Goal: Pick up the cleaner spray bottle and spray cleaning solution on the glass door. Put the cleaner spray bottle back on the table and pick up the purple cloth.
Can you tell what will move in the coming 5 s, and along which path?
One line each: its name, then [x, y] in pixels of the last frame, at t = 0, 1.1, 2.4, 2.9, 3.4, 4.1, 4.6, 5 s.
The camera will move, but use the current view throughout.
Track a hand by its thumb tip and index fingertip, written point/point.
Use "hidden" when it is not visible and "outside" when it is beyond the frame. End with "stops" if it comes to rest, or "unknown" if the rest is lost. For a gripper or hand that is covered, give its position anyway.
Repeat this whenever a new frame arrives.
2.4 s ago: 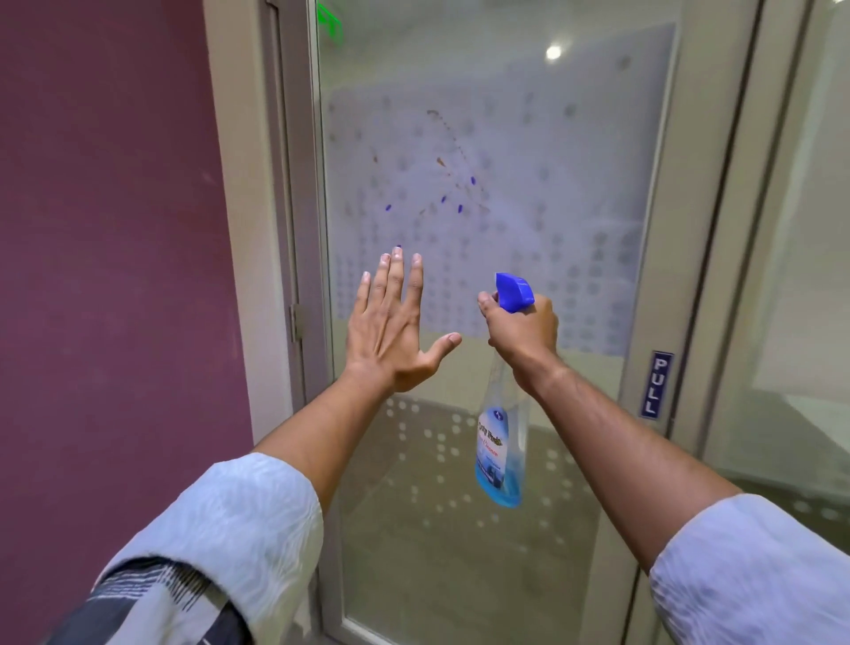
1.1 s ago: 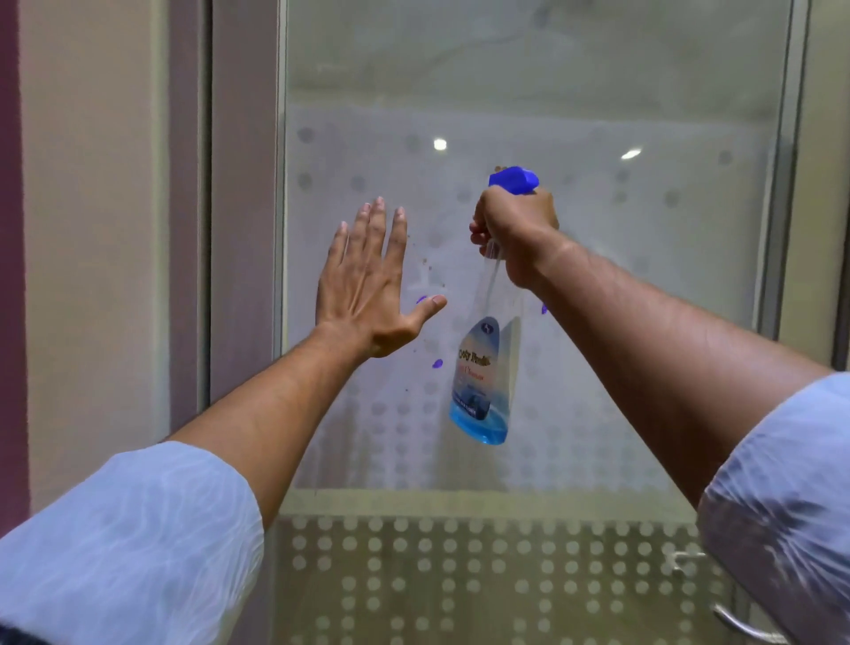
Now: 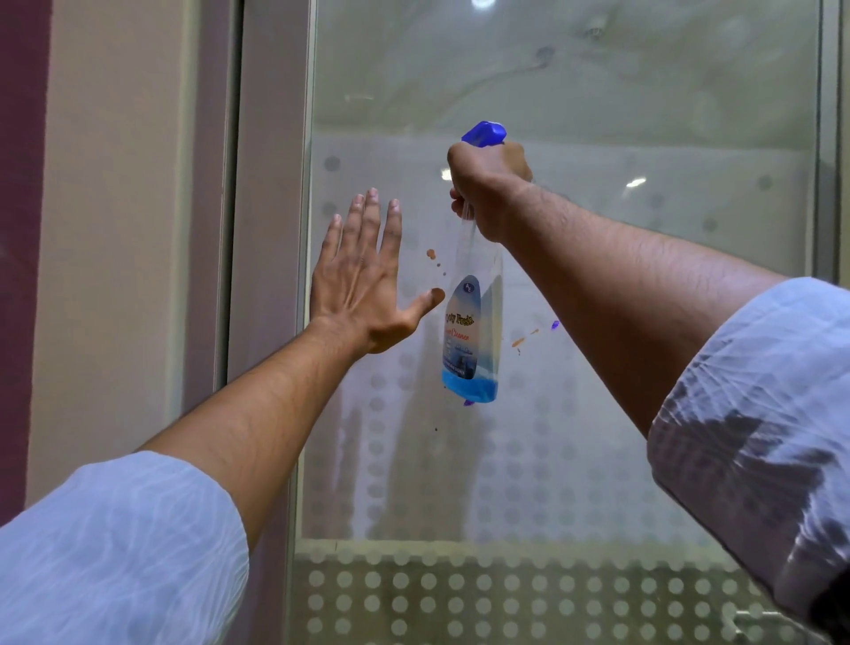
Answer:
clear spray bottle with blue trigger: [474, 273] [650, 357] outside hidden hidden hidden hidden hidden
left hand: [437, 284]/[390, 197] [555, 324]/[502, 232] outside unknown
right hand: [463, 162]/[469, 164] [636, 253]/[649, 244] outside unknown

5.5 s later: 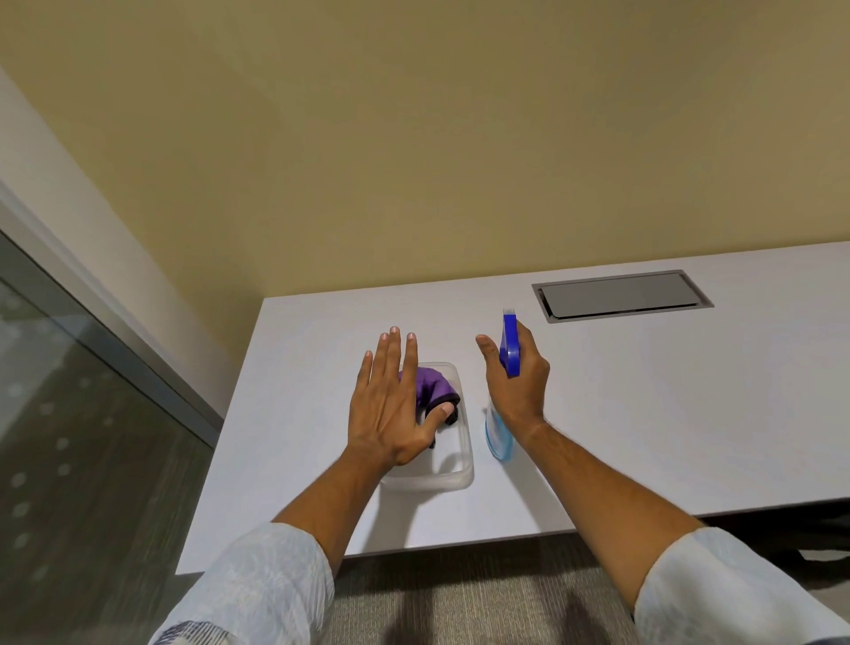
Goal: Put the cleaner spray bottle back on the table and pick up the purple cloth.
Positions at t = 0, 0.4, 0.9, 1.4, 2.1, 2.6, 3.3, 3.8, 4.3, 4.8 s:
purple cloth with black trim: [432, 390] [432, 390] [432, 390] [432, 390] [413, 392] [418, 398] [411, 383] [385, 368] [331, 389] [225, 588]
left hand: [449, 400]/[408, 333] [451, 403]/[411, 337] [462, 394]/[422, 323] [420, 396]/[376, 327] [400, 404]/[373, 360] [388, 389]/[386, 380] [378, 372]/[377, 364] [331, 360]/[335, 351] [253, 396]/[259, 385] outside
right hand: [481, 339]/[501, 326] [476, 353]/[511, 328] [481, 365]/[542, 318] [406, 357]/[446, 295] [424, 381]/[441, 357] [438, 381]/[442, 379] [430, 367]/[436, 365] [414, 349]/[414, 345] [371, 369]/[369, 365] [282, 566]/[268, 551]

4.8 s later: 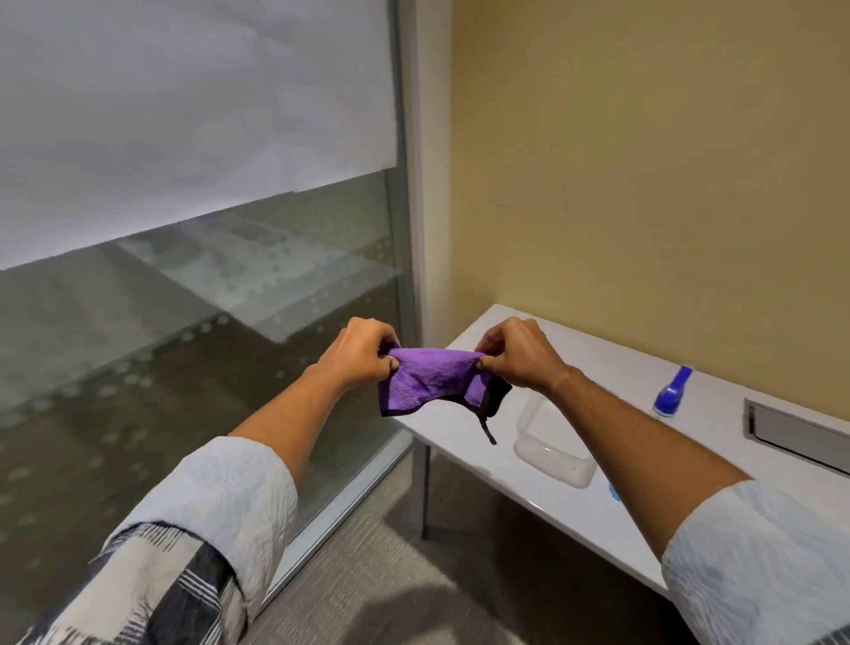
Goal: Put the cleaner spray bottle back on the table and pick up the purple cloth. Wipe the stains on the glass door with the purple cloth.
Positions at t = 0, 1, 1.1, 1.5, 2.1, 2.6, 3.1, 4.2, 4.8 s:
purple cloth with black trim: [440, 378] outside hidden hidden hidden hidden hidden hidden hidden
left hand: [384, 364]/[388, 356] outside unknown
right hand: [479, 366]/[475, 359] outside outside unknown

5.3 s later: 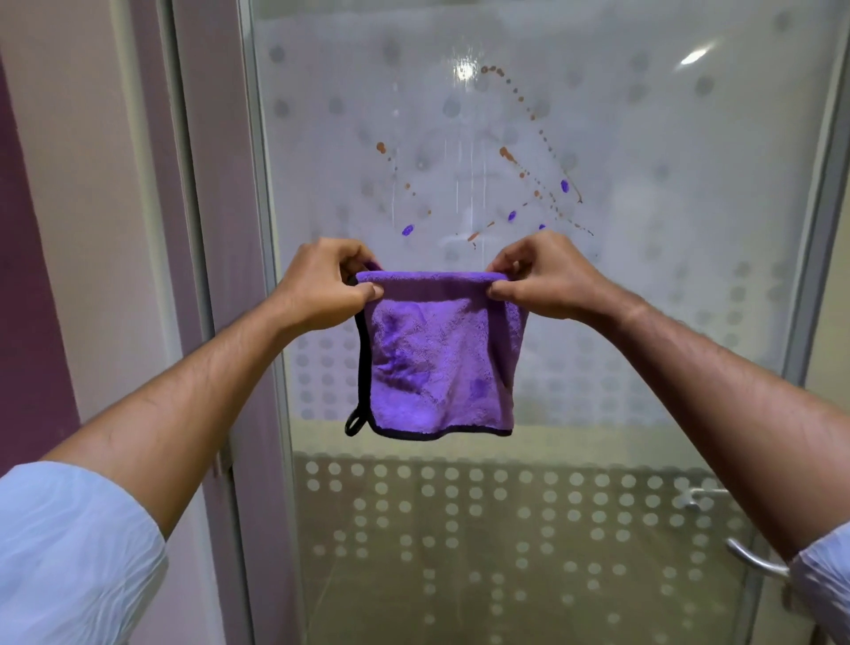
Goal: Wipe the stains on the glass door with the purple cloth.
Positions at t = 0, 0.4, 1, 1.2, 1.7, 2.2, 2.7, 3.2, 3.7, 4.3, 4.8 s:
purple cloth with black trim: [440, 352] [421, 269] [399, 158] [403, 144] [399, 148] [412, 151] [408, 152] [431, 134] [434, 165] [448, 214] [484, 153]
left hand: [374, 289]/[379, 279] [358, 202]/[354, 189] [337, 85]/[336, 75] [341, 71]/[337, 59] [331, 75]/[303, 33] [327, 141]/[300, 77] [323, 139]/[301, 80] [328, 145]/[300, 80] [334, 155]/[307, 91] [343, 167]/[317, 103] [360, 164]/[336, 95]
right hand: [497, 288]/[486, 286] [477, 197]/[466, 190] [439, 79]/[436, 64] [440, 66]/[438, 44] [356, 116]/[400, 66] [352, 126]/[392, 67] [336, 128]/[390, 67] [377, 100]/[410, 47] [385, 160]/[387, 106] [405, 215]/[400, 163] [438, 120]/[442, 73]

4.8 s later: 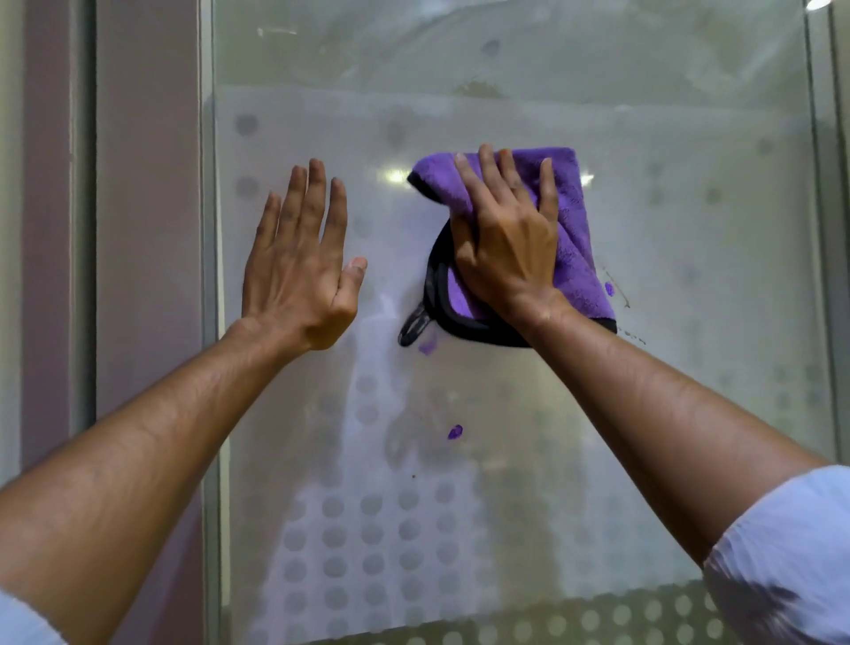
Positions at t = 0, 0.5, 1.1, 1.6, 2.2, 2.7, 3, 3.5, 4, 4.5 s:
purple cloth with black trim: [518, 249] [540, 228] [574, 288] [614, 302] [618, 338] [555, 337] [559, 350] [535, 357] [509, 352] [515, 357]
left hand: [359, 257]/[331, 173] [367, 254]/[342, 168] [374, 265]/[348, 181] [373, 266]/[340, 185] [369, 272]/[334, 192] stops
right hand: [462, 210]/[466, 159] [483, 199]/[484, 152] [519, 278]/[523, 224] [570, 258]/[600, 215] [574, 298]/[603, 253] [488, 292]/[511, 252] [497, 313]/[513, 270] [467, 325]/[497, 273] [446, 329]/[460, 279] [445, 315]/[466, 273]

